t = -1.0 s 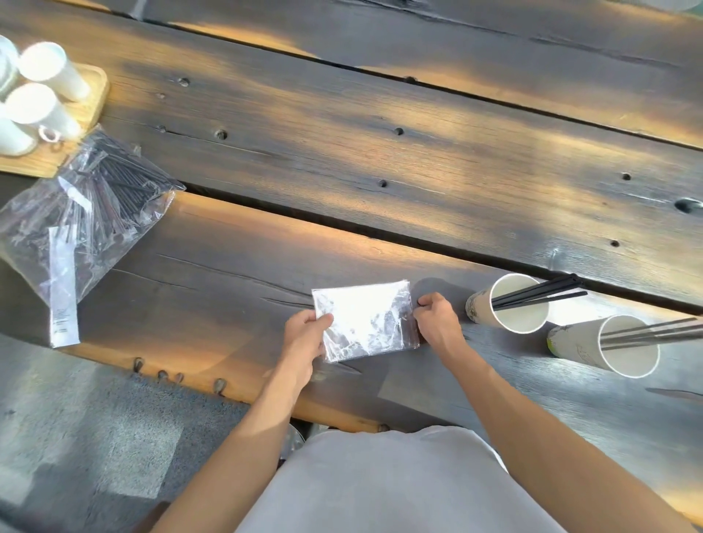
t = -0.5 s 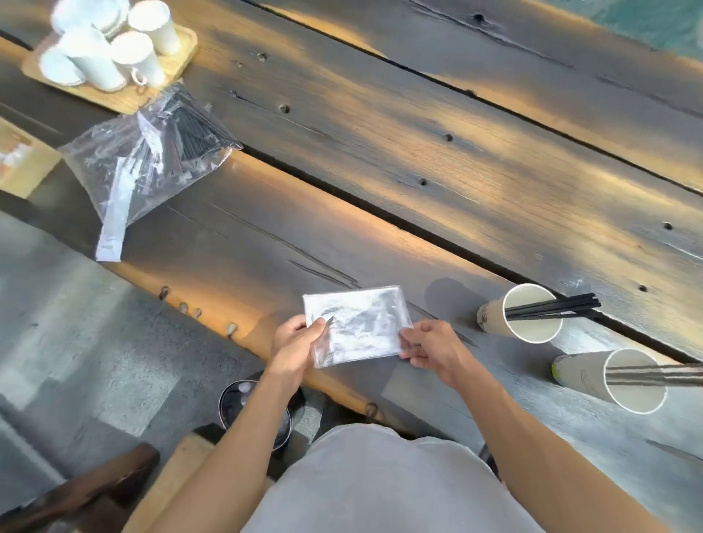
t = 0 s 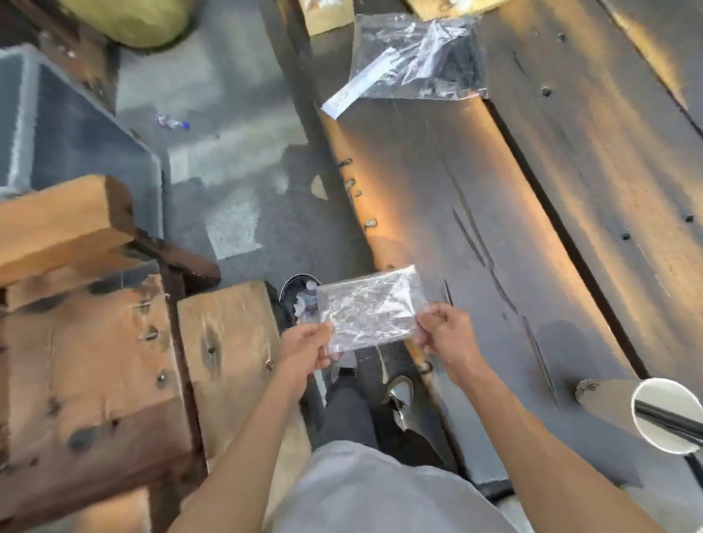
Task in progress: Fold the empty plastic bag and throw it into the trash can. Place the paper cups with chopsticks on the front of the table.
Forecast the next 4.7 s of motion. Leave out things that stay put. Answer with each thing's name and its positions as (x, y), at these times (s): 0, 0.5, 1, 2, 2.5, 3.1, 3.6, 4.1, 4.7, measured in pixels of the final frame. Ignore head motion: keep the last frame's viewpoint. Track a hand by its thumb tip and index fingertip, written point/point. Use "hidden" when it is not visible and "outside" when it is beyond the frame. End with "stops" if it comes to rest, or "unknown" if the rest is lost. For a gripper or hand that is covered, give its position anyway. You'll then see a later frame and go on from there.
folded clear plastic bag: (371, 309) (299, 327) (302, 321) (300, 319) (300, 319) hidden hidden hidden hidden
left hand: (334, 326)/(332, 339) (258, 357)/(260, 359) (265, 319)/(266, 314) (268, 287)/(259, 279) (254, 220)/(204, 171) (626, 243)/(613, 69) outside outside (650, 468)/(647, 376)
right hand: (422, 321)/(420, 324) (329, 325)/(326, 327) (324, 337)/(327, 334) (311, 295)/(315, 290) (301, 205)/(334, 152) outside outside outside outside

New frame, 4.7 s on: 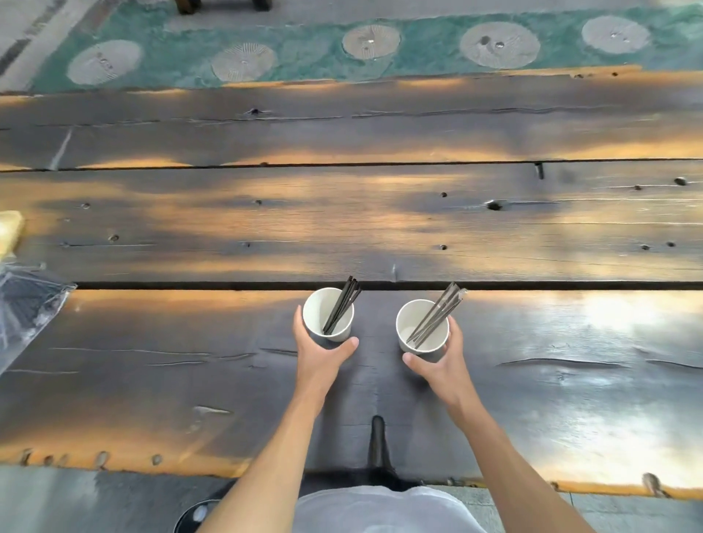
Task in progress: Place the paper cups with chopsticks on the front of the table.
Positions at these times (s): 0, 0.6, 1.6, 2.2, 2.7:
paper cup with black chopsticks: (328, 318) (333, 311) (328, 141) (333, 122) (337, 123)
paper cup with wrapped gray chopsticks: (422, 330) (420, 321) (427, 127) (419, 115) (422, 118)
left hand: (358, 342)/(306, 307) (360, 323)/(323, 295) (350, 148)/(320, 135) (349, 125)/(325, 113) (355, 128)/(328, 116)
right hand: (403, 362)/(436, 317) (398, 341)/(428, 307) (409, 137)/(438, 124) (403, 122)/(430, 109) (406, 132)/(432, 113)

